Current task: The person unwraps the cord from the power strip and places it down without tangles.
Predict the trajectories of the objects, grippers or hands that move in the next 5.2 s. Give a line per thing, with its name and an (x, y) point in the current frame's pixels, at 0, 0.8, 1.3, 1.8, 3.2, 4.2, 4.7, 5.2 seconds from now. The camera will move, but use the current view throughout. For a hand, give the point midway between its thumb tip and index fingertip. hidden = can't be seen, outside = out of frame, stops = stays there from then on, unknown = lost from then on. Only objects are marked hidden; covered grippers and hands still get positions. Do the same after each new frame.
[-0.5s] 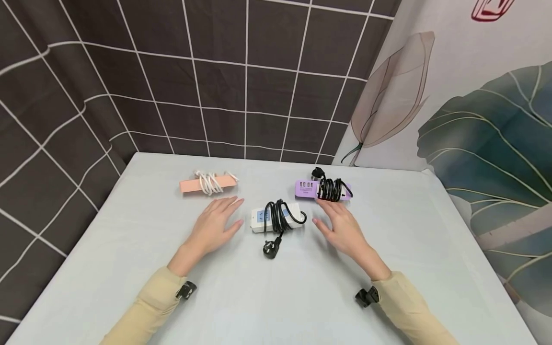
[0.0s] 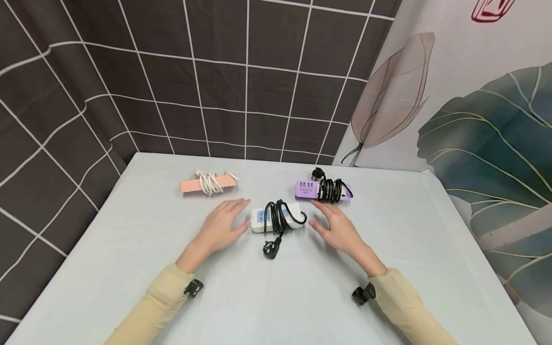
left hand: (252, 211) (259, 216) (263, 218) stops
right hand: (315, 212) (310, 216) (309, 216) (307, 219) stops

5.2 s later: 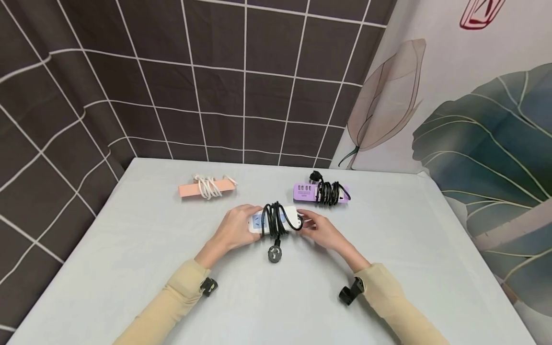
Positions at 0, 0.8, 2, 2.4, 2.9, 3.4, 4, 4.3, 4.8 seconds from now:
right hand: (303, 221) (285, 228) (300, 225) (304, 223) (309, 223) (312, 223) (320, 225) (325, 226) (333, 231)

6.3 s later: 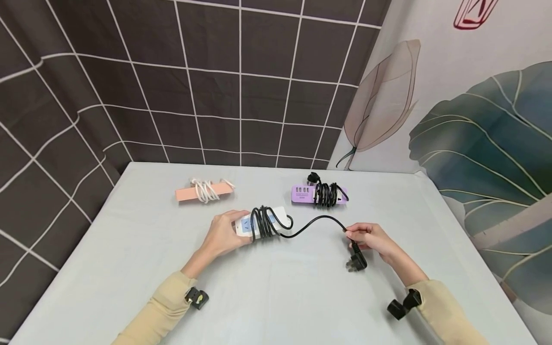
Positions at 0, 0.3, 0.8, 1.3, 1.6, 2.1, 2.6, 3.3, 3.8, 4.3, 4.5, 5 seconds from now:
white power strip with black cord: (261, 223) (261, 224) (263, 228) (264, 230) (264, 231) (266, 232) (267, 233) (269, 235) (267, 234) stops
left hand: (253, 226) (253, 228) (254, 230) (254, 233) (255, 234) (257, 234) (258, 236) (260, 237) (258, 237) stops
right hand: (349, 234) (349, 230) (348, 225) (347, 217) (345, 213) (345, 210) (344, 203) (343, 192) (344, 189) (347, 189) (347, 189) (351, 191)

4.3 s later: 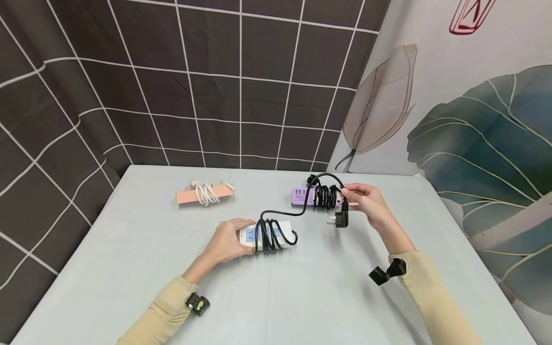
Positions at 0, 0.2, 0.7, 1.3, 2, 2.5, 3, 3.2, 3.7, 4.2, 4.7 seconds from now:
right hand: (346, 190) (347, 191) (350, 193) (356, 199) (365, 203) (368, 209) (367, 215) (366, 216) (367, 217) (363, 222) (356, 222)

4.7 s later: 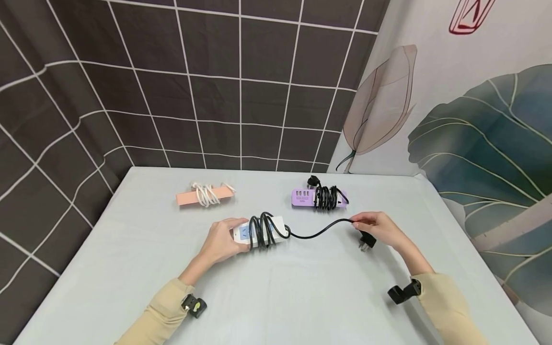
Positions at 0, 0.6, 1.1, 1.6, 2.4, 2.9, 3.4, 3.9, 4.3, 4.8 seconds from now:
right hand: (356, 223) (350, 227) (347, 225) (324, 224) (294, 212) (280, 211) (273, 214) (275, 216) (276, 211) (276, 209)

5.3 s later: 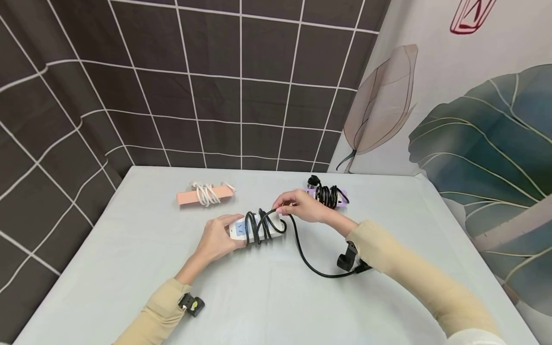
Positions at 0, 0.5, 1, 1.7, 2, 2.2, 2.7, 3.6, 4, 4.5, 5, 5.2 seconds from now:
right hand: (279, 212) (287, 216) (297, 217) (305, 213) (306, 210) (306, 209) (304, 205) (310, 192) (314, 187) (317, 188) (317, 195) (319, 198)

